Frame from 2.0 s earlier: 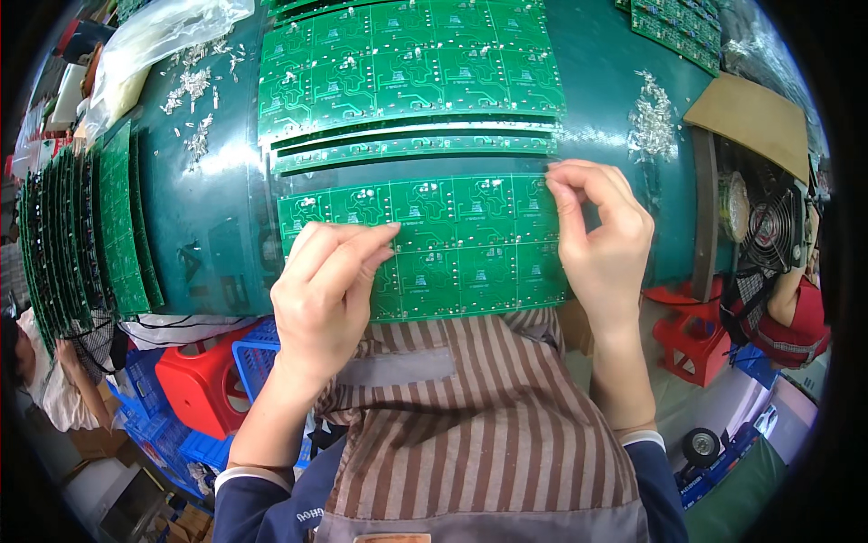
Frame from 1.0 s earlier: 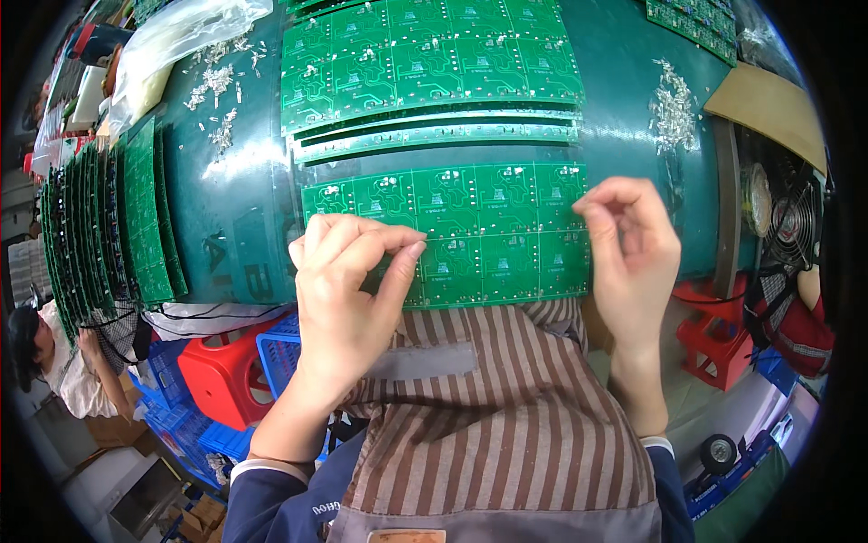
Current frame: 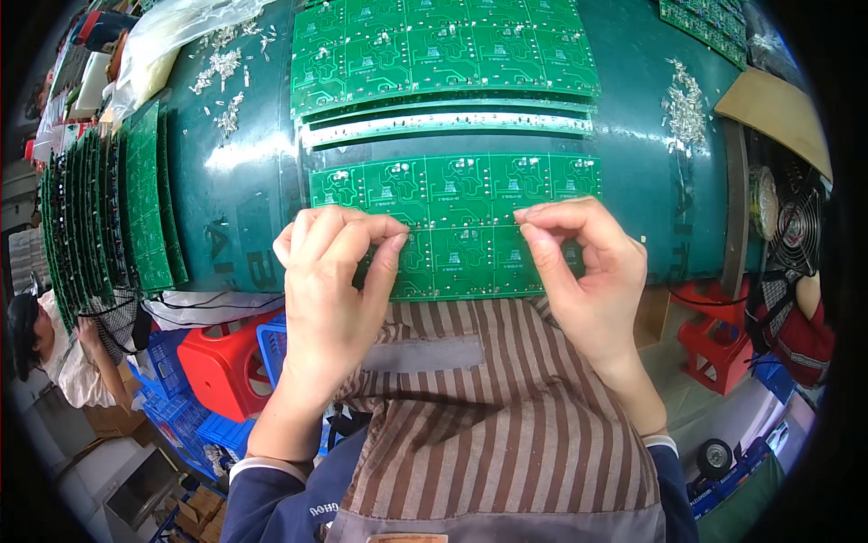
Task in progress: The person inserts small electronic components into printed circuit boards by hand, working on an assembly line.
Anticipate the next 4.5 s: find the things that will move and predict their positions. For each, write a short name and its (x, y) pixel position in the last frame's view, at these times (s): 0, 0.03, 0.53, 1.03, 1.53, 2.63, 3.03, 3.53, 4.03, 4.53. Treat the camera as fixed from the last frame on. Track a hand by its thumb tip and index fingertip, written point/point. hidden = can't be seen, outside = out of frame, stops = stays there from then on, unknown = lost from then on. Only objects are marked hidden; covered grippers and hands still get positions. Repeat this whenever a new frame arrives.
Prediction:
small silver component: (518, 217) (518, 218) (519, 217) (517, 217) (516, 218) (487, 227) (494, 222) (487, 224) stops
small silver component: hidden hidden hidden hidden hidden hidden hidden (231, 138) (271, 171) (285, 184)
left hand: (388, 238)/(386, 236) (388, 239)/(386, 236) (389, 240)/(389, 236) (396, 243)/(401, 237) (390, 247)/(401, 238) (405, 246)/(412, 231) (230, 154)/(222, 143) (226, 144)/(219, 148) (259, 180)/(258, 173) (270, 194)/(271, 183)
right hand: (528, 226)/(530, 219) (527, 226)/(530, 219) (527, 227)/(530, 220) (527, 226)/(527, 217) (526, 225)/(527, 215) (499, 230)/(501, 227) (504, 230)/(505, 227) (500, 232)/(501, 228) stops

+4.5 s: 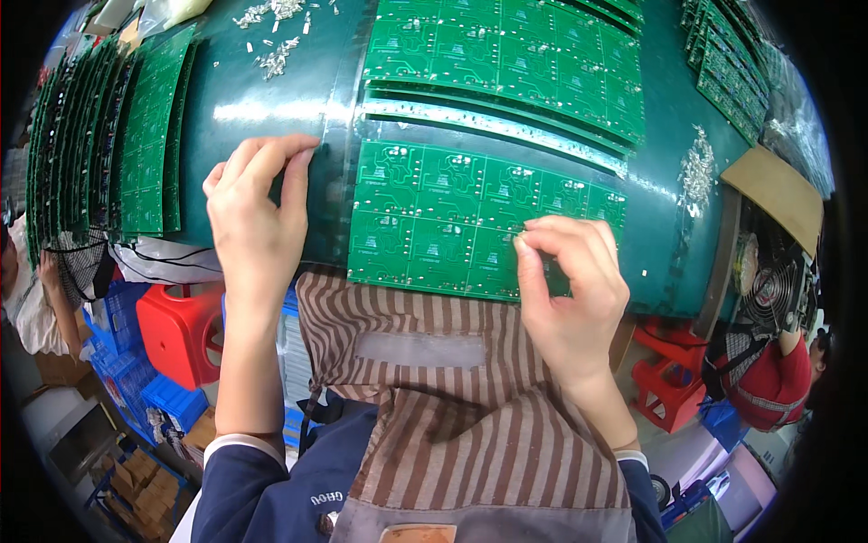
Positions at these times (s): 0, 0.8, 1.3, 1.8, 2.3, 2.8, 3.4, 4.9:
small silver component: (319, 145) (539, 264) (550, 242) (541, 235) (538, 234) (541, 239) (549, 248) hidden
small silver component: hidden hidden (664, 192) (634, 232) (598, 250) (609, 259) (595, 250) (607, 242)
left hand: (300, 153)/(304, 141) (508, 259)/(526, 257) (529, 241)/(536, 234) (527, 237)/(529, 232) (522, 236)/(525, 229) (523, 239)/(531, 234) (525, 251)/(544, 242) (261, 75)/(252, 75)
right hand: (524, 246)/(532, 239) (647, 206)/(653, 201) (670, 195)/(673, 197) (639, 233)/(644, 232) (605, 253)/(611, 251) (616, 263)/(618, 263) (602, 254)/(604, 250) (609, 246)/(612, 250)

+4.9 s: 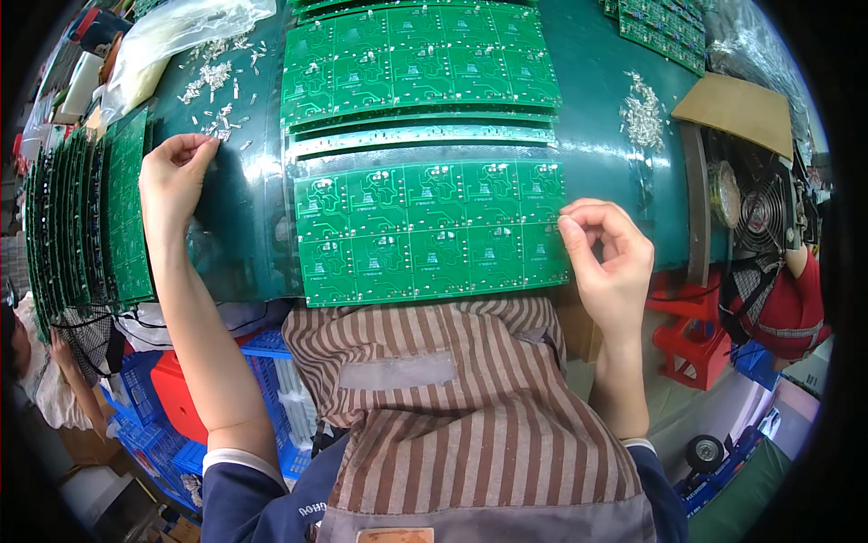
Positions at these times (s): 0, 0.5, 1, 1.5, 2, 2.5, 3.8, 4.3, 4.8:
green circuit board panel: (434, 231) (434, 231) (434, 231) (434, 231) (434, 231) (434, 231) (396, 40) (405, 43) (414, 38)
green circuit board panel: (126, 205) (126, 205) (126, 205) (126, 205) (126, 205) (126, 205) (130, 199) (114, 206) (403, 268)
small silver component: (220, 138) (258, 192) (265, 191) (331, 234) (335, 238) (336, 239) hidden hidden hidden
left hand: (212, 142)/(206, 143) (247, 201)/(243, 192) (252, 198)/(251, 188) (311, 242)/(309, 231) (319, 244)/(315, 240) (318, 245)/(314, 242) (166, 243)/(125, 237) (124, 276)/(111, 257) (305, 347)/(324, 346)
right hand: (563, 219)/(568, 222) (563, 219)/(567, 221) (564, 219)/(569, 221) (566, 226)/(573, 224) (561, 229)/(569, 224) (566, 231)/(572, 218) (476, 96)/outside (455, 90)/outside (498, 71)/outside

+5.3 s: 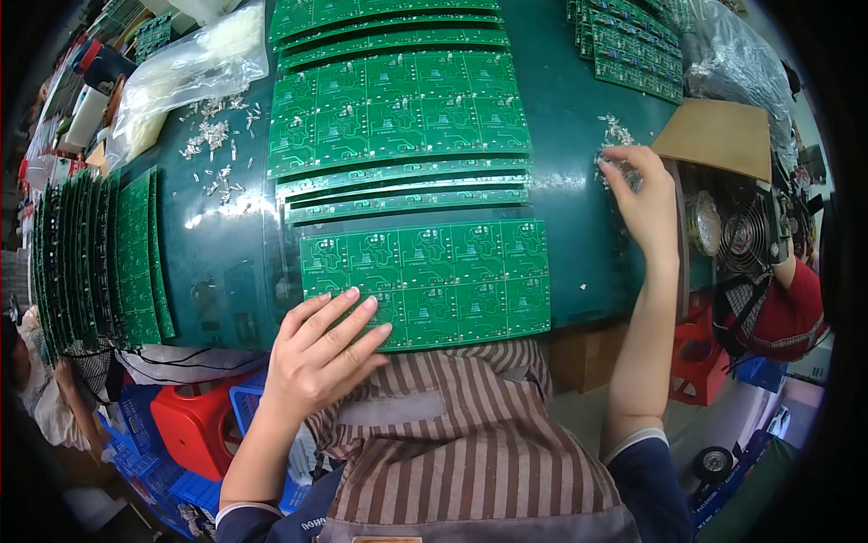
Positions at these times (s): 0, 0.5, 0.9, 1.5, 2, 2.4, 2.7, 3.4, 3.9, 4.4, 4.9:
small silver component: hidden (600, 165) (502, 222) (448, 220) (442, 219) (441, 219) (442, 220) (437, 226) hidden hidden hidden
small silver component: hidden hidden (256, 201) (405, 236) (400, 229) (397, 229) (396, 229) (395, 230) (390, 228) (378, 232) (378, 232)
small silver component: hidden hidden hidden hidden hidden hidden hidden hidden hidden (585, 164) (516, 204)
left hand: (374, 355)/(382, 330) (259, 248)/(250, 230) (248, 207)/(241, 201) (387, 245)/(387, 233) (386, 237)/(384, 227) (382, 238)/(381, 227) (381, 237)/(381, 228) (380, 239)/(380, 228) (376, 235)/(377, 226) (366, 238)/(364, 230) (365, 240)/(364, 233)
right hand: (605, 165)/(610, 154) (609, 172)/(609, 165) (521, 222)/(520, 215) (459, 224)/(459, 217) (454, 224)/(450, 216) (455, 223)/(449, 215) (458, 223)/(449, 217) (459, 234)/(449, 222) (594, 158)/(595, 151) (588, 170)/(582, 161) (528, 207)/(521, 194)

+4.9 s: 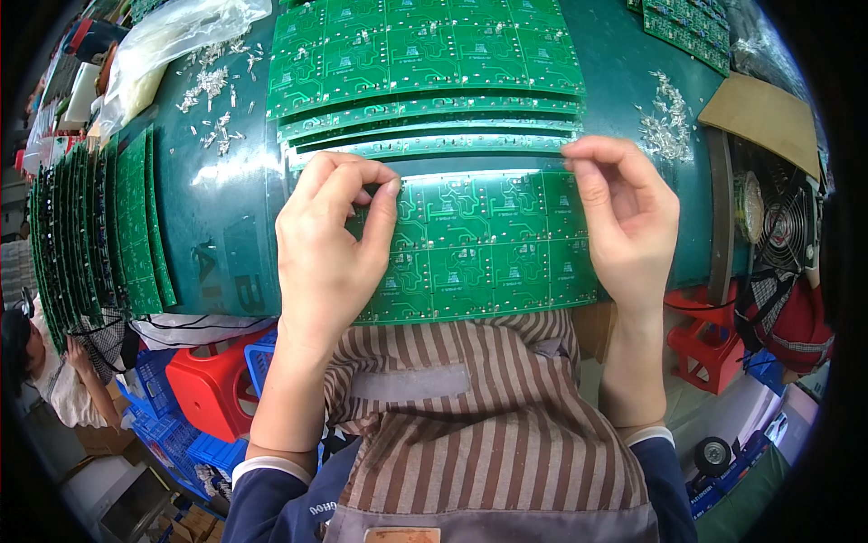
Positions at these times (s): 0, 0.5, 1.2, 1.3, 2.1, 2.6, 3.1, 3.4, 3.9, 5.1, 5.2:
small silver component: (564, 155) (535, 169) (524, 174) (521, 172) (525, 174) (521, 173) hidden hidden hidden hidden hidden
small silver component: hidden hidden hidden hidden (250, 133) (252, 148) (389, 214) (359, 195) (345, 191) stops
small silver component: hidden hidden hidden hidden hidden hidden hidden hidden (643, 117) (585, 169) (583, 169)
left hand: (385, 189)/(384, 180) (391, 185)/(387, 175) (344, 184)/(341, 165) (257, 169)/(250, 158) (235, 138)/(231, 128) (243, 161)/(244, 150) (370, 220)/(372, 214) (338, 206)/(335, 199) (329, 195)/(325, 190) stops
right hand: (578, 160)/(571, 144) (547, 179)/(545, 165) (543, 180)/(536, 172) (540, 179)/(533, 172) (542, 181)/(534, 170) (539, 190)/(531, 171) (585, 168)/(582, 148) (642, 106)/(648, 103) (649, 123)/(643, 116) (597, 174)/(592, 166) (595, 173)/(591, 166)

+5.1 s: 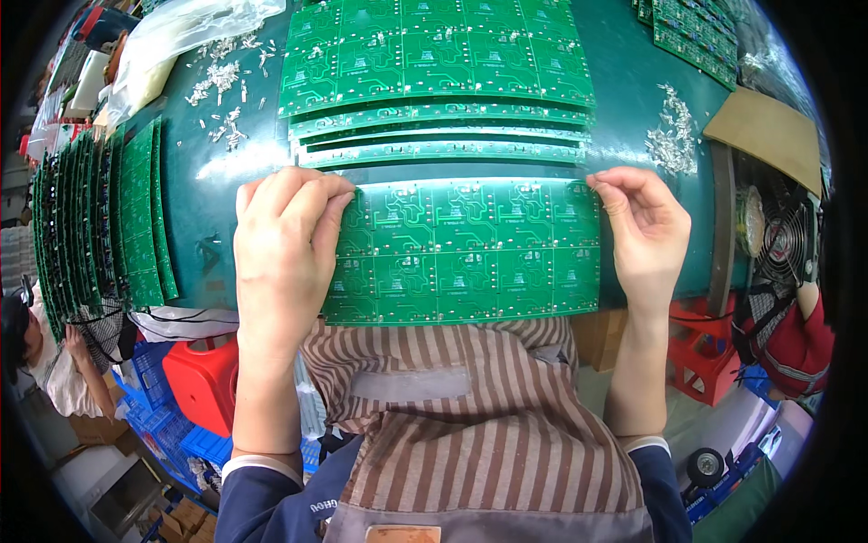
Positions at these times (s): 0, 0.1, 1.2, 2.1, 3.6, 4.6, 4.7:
small silver component: hidden hidden hidden (245, 138) (472, 249) (464, 248) (462, 247)
small silver component: hidden hidden hidden hidden (580, 220) (558, 233) (556, 235)
left hand: (336, 196)/(338, 188) (337, 197)/(338, 188) (249, 156)/(244, 141) (237, 139)/(227, 136) (446, 255)/(455, 246) (447, 250)/(442, 253) (445, 249)/(437, 250)
right hand: (603, 184)/(599, 176) (601, 183)/(598, 176) (600, 190)/(600, 186) (588, 194)/(591, 177) (596, 222)/(596, 217) (571, 234)/(574, 229) (570, 234)/(573, 228)

